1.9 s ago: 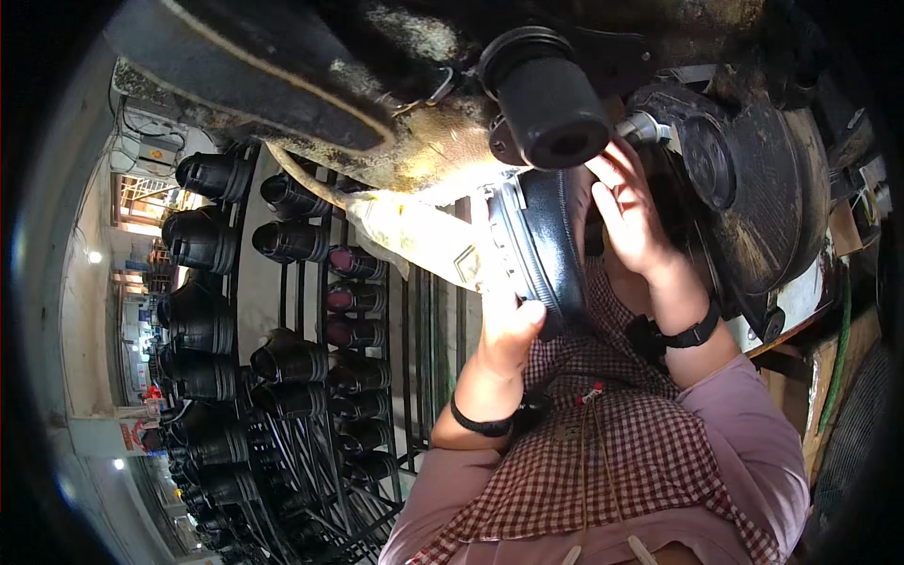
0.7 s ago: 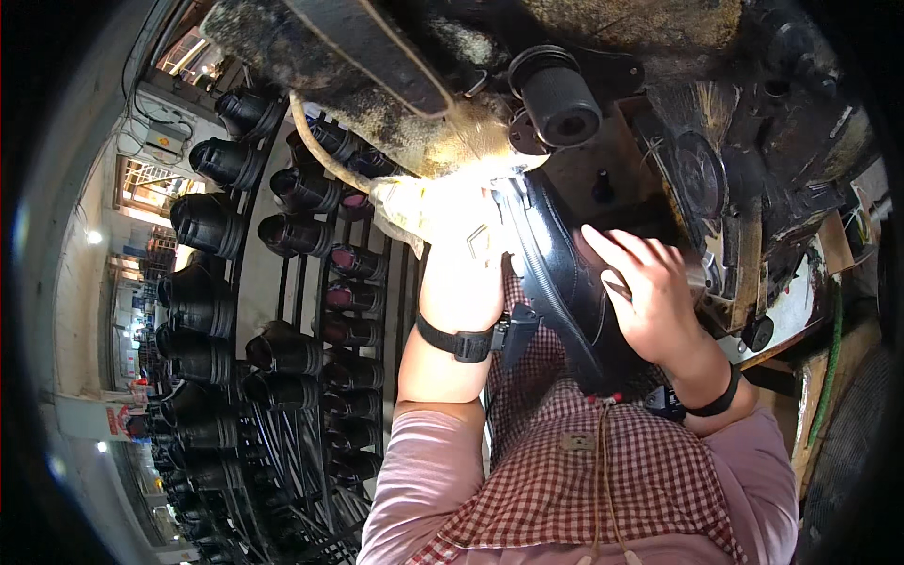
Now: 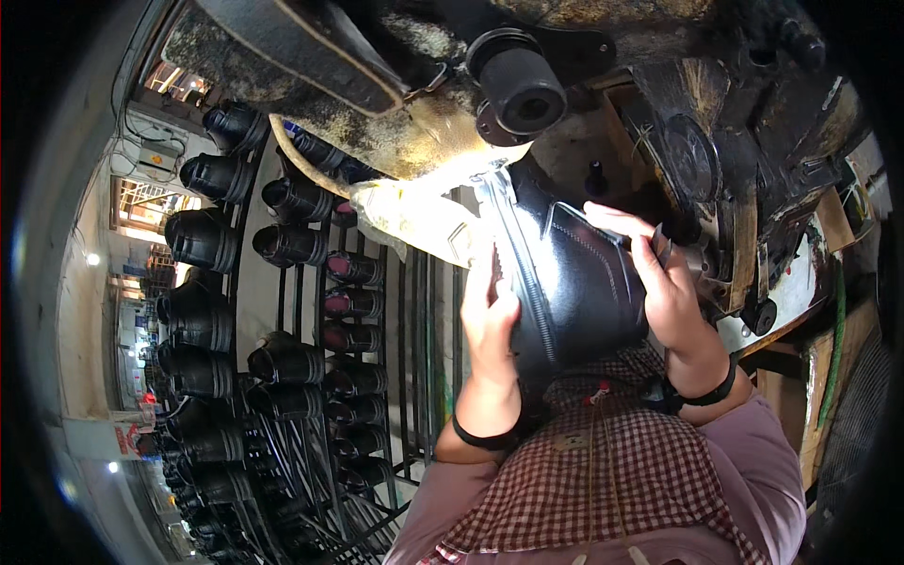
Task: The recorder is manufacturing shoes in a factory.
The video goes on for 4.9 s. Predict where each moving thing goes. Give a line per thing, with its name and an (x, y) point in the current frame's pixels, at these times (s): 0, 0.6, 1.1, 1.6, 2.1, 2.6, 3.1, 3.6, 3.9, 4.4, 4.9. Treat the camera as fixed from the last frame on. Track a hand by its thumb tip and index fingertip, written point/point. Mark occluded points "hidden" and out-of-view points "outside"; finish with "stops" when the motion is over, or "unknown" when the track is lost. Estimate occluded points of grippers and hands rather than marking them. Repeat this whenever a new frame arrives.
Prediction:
black leather work boot: (565, 280) (539, 238) (544, 235) (418, 277) (401, 306) (283, 308) stops
black leather work boot: (288, 244) (288, 244) (288, 244) (288, 244) (288, 244) (288, 244) (317, 260) (518, 294) (453, 258) (546, 230) (548, 223)
blue-handled thread snips: hidden (615, 275) (646, 267) (533, 301) (522, 293) (528, 280) (534, 272) (581, 288) (598, 199) (624, 256) (632, 236)
left hand: (516, 283)/(488, 228) (483, 225)/(470, 185) (489, 247)/(456, 197) (452, 324)/(377, 295) (375, 336)/(373, 293) (319, 317)/(334, 295) (327, 236)/(325, 257) (466, 332)/(477, 291) (449, 302)/(397, 261) (495, 237)/(470, 199) (479, 196)/(493, 190)
right hand: (641, 231)/(601, 217) (619, 226)/(596, 190) (651, 255)/(635, 238) (496, 302)/(507, 293) (510, 297)/(494, 280) (519, 287)/(501, 264) (510, 286)/(510, 286) (559, 303)/(570, 296) (592, 185)/(596, 200) (573, 274)/(575, 238) (585, 239)/(599, 236)

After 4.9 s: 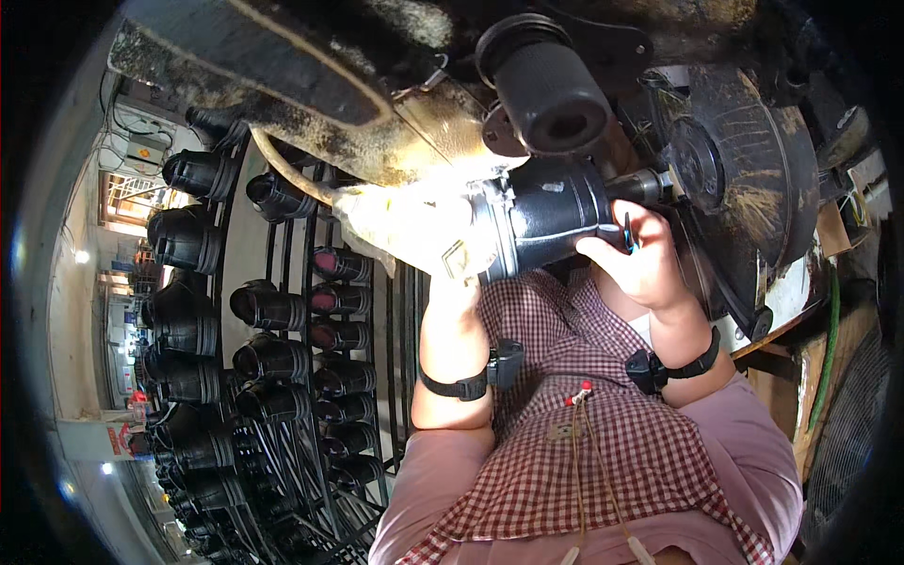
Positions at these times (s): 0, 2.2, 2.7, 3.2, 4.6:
black leather work boot: (540, 219) (528, 173) (528, 173) (528, 173) (544, 268)
blue-handled thread snips: (629, 236) hidden hidden hidden (642, 223)

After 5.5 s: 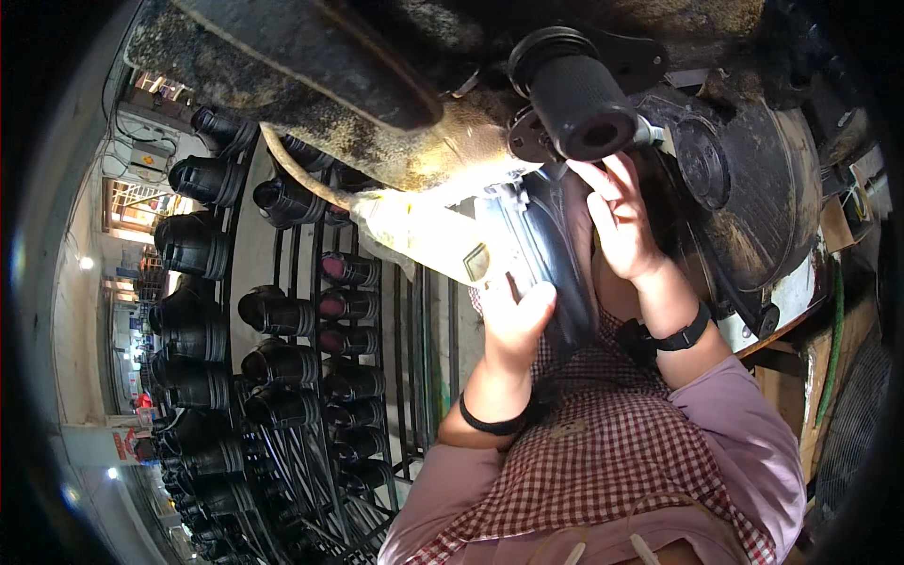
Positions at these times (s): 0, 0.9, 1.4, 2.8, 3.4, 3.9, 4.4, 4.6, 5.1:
black leather work boot: (544, 254) (550, 232) (572, 291) (555, 228) (421, 286) (407, 327) (290, 265) (280, 276) (279, 272)
blue-handled thread snips: hidden hidden hidden (647, 258) (577, 299) hidden hidden hidden hidden
left hand: (536, 283)/(513, 248) (470, 191)/(496, 169) (491, 243)/(482, 188) (474, 229)/(485, 201) (445, 316)/(387, 286) (416, 352)/(418, 284) (317, 283)/(322, 253) (313, 291)/(313, 265) (313, 184)/(282, 183)
right hand: (594, 192)/(572, 158) (604, 208)/(611, 209) (614, 264)/(594, 222) (658, 213)/(632, 179) (538, 289)/(556, 284) (518, 315)/(509, 304) (648, 527)/(574, 546) (598, 539)/(544, 543) (642, 476)/(610, 502)

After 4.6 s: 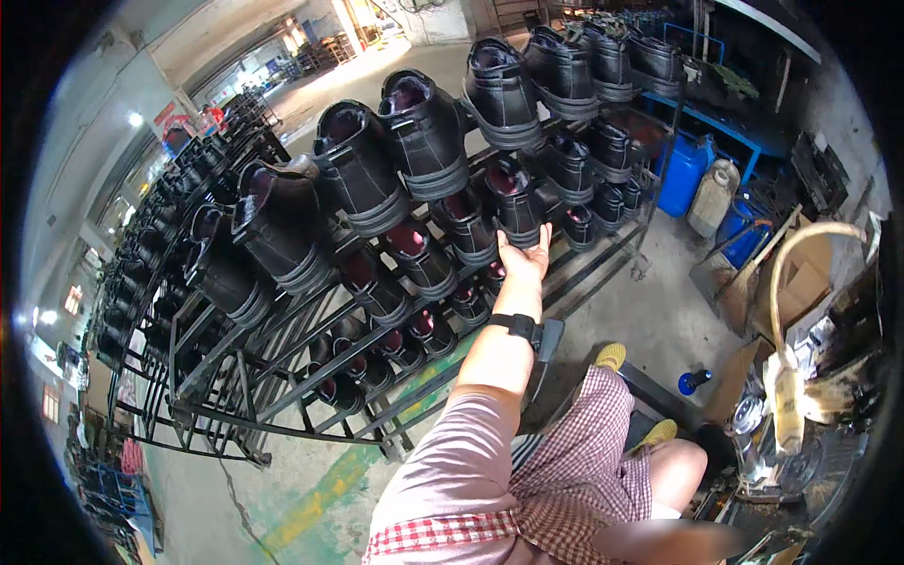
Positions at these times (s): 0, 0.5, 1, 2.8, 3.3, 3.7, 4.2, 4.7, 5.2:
black leather work boot: (568, 165) (568, 165) (612, 270) (735, 419) (747, 422) (718, 447) (718, 443) (723, 432) (732, 424)
left hand: (500, 233)/(523, 219) (608, 182)/(588, 149) (624, 258)/(602, 266) (710, 384)/(713, 374) (728, 399)/(728, 366) (704, 430)/(709, 391) (697, 480)/(719, 406) (693, 431)/(708, 398) (733, 414)/(733, 369)
right hand: outside outside (739, 553)/(724, 557) (722, 452)/(731, 441) (737, 444)/(743, 460) (742, 456)/(743, 473) (754, 440)/(760, 424) (760, 427)/(779, 402) (765, 410)/(777, 386)

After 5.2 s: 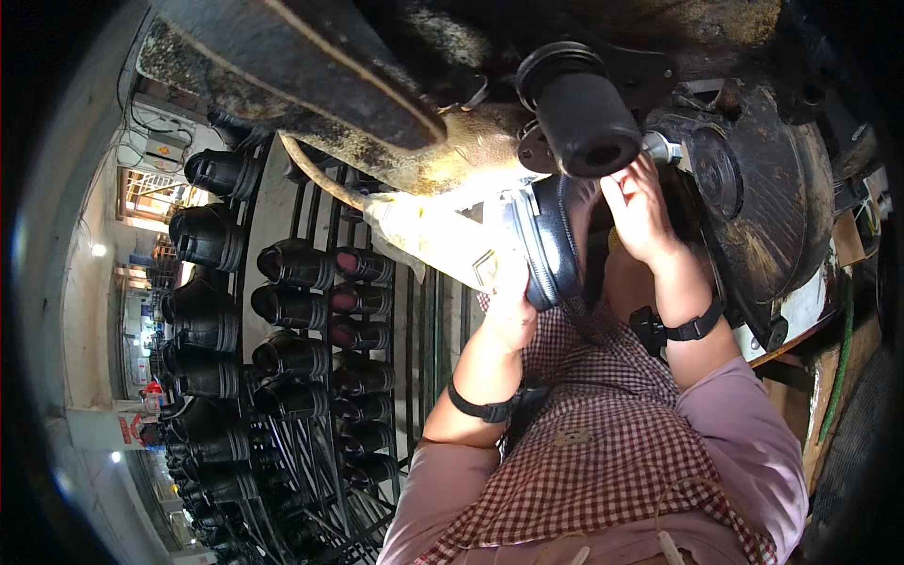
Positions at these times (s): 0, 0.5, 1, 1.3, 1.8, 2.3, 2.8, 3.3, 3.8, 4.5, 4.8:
black leather work boot: (558, 243) (559, 239) (581, 288) (578, 284) (581, 286) (562, 258) (555, 222) (534, 229) (414, 283) (421, 309) (414, 314)
blue-handled thread snips: hidden hidden hidden hidden hidden hidden (641, 264) (580, 290) (515, 316) (529, 301) (578, 295)
left hand: (521, 250)/(510, 197) (481, 190)/(522, 179) (493, 220)/(501, 190) (583, 335)/(514, 259) (520, 288)/(500, 226) (466, 221)/(474, 189) (488, 247)/(490, 211) (478, 231)/(445, 182) (471, 329)/(402, 307) (425, 357)/(377, 319) (385, 330)/(399, 310)
right hand: (605, 176)/(587, 145) (617, 209)/(620, 206) (626, 281)/(610, 235) (642, 272)/(618, 242) (658, 266)/(621, 250) (641, 256)/(612, 221) (650, 214)/(621, 185) (637, 205)/(612, 182) (487, 317)/(502, 302) (513, 308)/(519, 297) (559, 299)/(553, 275)

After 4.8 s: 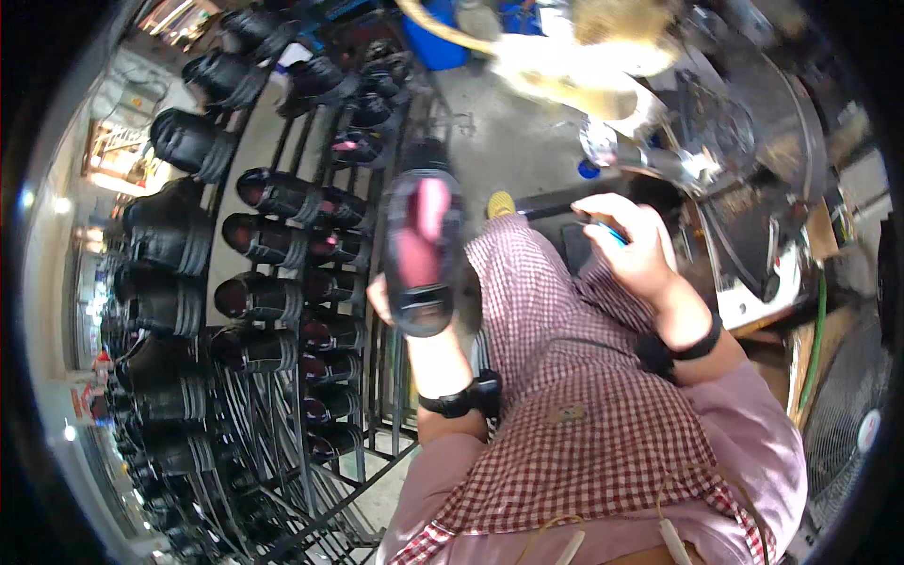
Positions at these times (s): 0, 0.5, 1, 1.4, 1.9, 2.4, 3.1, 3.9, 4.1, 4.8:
black leather work boot: (422, 243) (344, 137) (342, 90) stops
blue-handled thread snips: (607, 230) (623, 259) (631, 276) (629, 250) (657, 259) (655, 263) (641, 247) (767, 271) (789, 242) (727, 280)
left hand: (385, 260)/(402, 240) (337, 170)/(349, 139) (323, 161)/(342, 145) (629, 351)/(666, 336) (661, 372)/(690, 366) (665, 371)/(687, 354) (656, 347)/(681, 332) (640, 348)/(650, 338) (644, 336)/(652, 321) (678, 300)/(675, 253)
right hand: (588, 233)/(584, 209) (623, 267)/(623, 264) (615, 267)/(623, 264) (630, 226)/(617, 237) (660, 224)/(655, 237) (653, 225)/(647, 243) (638, 210)/(638, 223) (755, 244)/(760, 244) (778, 233)/(792, 229) (710, 276)/(712, 258)

